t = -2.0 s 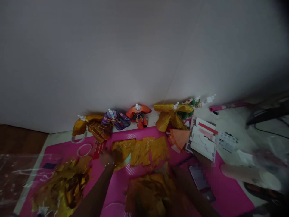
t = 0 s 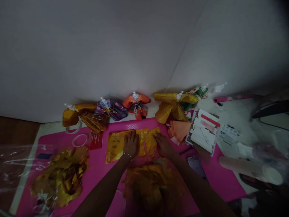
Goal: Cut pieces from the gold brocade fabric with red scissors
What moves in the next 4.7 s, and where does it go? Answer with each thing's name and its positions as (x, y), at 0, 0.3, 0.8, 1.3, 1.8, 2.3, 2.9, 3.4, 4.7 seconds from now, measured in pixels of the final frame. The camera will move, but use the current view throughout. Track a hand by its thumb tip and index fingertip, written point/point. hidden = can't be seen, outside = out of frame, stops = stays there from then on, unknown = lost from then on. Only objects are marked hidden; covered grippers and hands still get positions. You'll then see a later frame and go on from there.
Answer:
left hand: (138, 143)/(138, 135) (143, 144)/(143, 135) (143, 143)/(143, 135) (142, 154)/(144, 143) (143, 161)/(146, 150) (142, 155)/(144, 145) (141, 148)/(143, 140) (139, 145)/(141, 137) (142, 149)/(145, 140)
right hand: (155, 146)/(152, 137) (155, 145)/(153, 137) (157, 146)/(155, 137) (157, 159)/(147, 151) (157, 164)/(148, 155) (156, 167)/(145, 159) (150, 170)/(142, 161) (155, 162)/(147, 154) unknown

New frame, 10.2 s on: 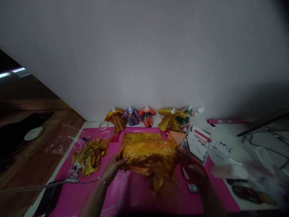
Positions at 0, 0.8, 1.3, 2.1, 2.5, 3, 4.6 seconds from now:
large gold brocade fabric: (151, 158) (152, 157) (153, 158) (150, 161) (148, 161) (146, 161) (146, 176)
red scissors: (191, 162) (196, 158) (200, 158) (198, 157) (198, 158) (196, 160) hidden
left hand: (130, 159)/(130, 152) (127, 153)/(126, 156) (123, 153)/(121, 158) (120, 152)/(126, 150) (120, 152)/(125, 148) (121, 150)/(124, 147) (140, 156)/(138, 157)
right hand: (188, 164)/(180, 150) (193, 161)/(183, 145) (198, 161)/(188, 145) (197, 162)/(185, 146) (196, 163)/(185, 146) (194, 165)/(183, 147) unknown

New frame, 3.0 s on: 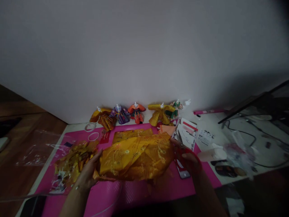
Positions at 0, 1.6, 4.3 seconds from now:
large gold brocade fabric: (137, 159) (137, 174) (139, 175)
red scissors: (184, 151) hidden (149, 178)
left hand: (109, 152)/(113, 148) (129, 155)/(128, 156) (129, 174)/(129, 175)

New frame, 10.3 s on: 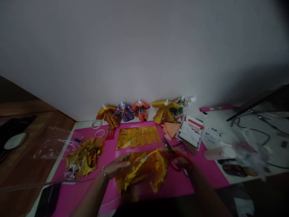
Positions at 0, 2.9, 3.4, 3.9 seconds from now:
large gold brocade fabric: (143, 171) (141, 173) (142, 174) (146, 178)
red scissors: (174, 155) hidden (175, 166) (181, 166)
left hand: (132, 164)/(133, 156) (129, 147)/(134, 149) (131, 149)/(135, 148) (145, 176)/(145, 173)

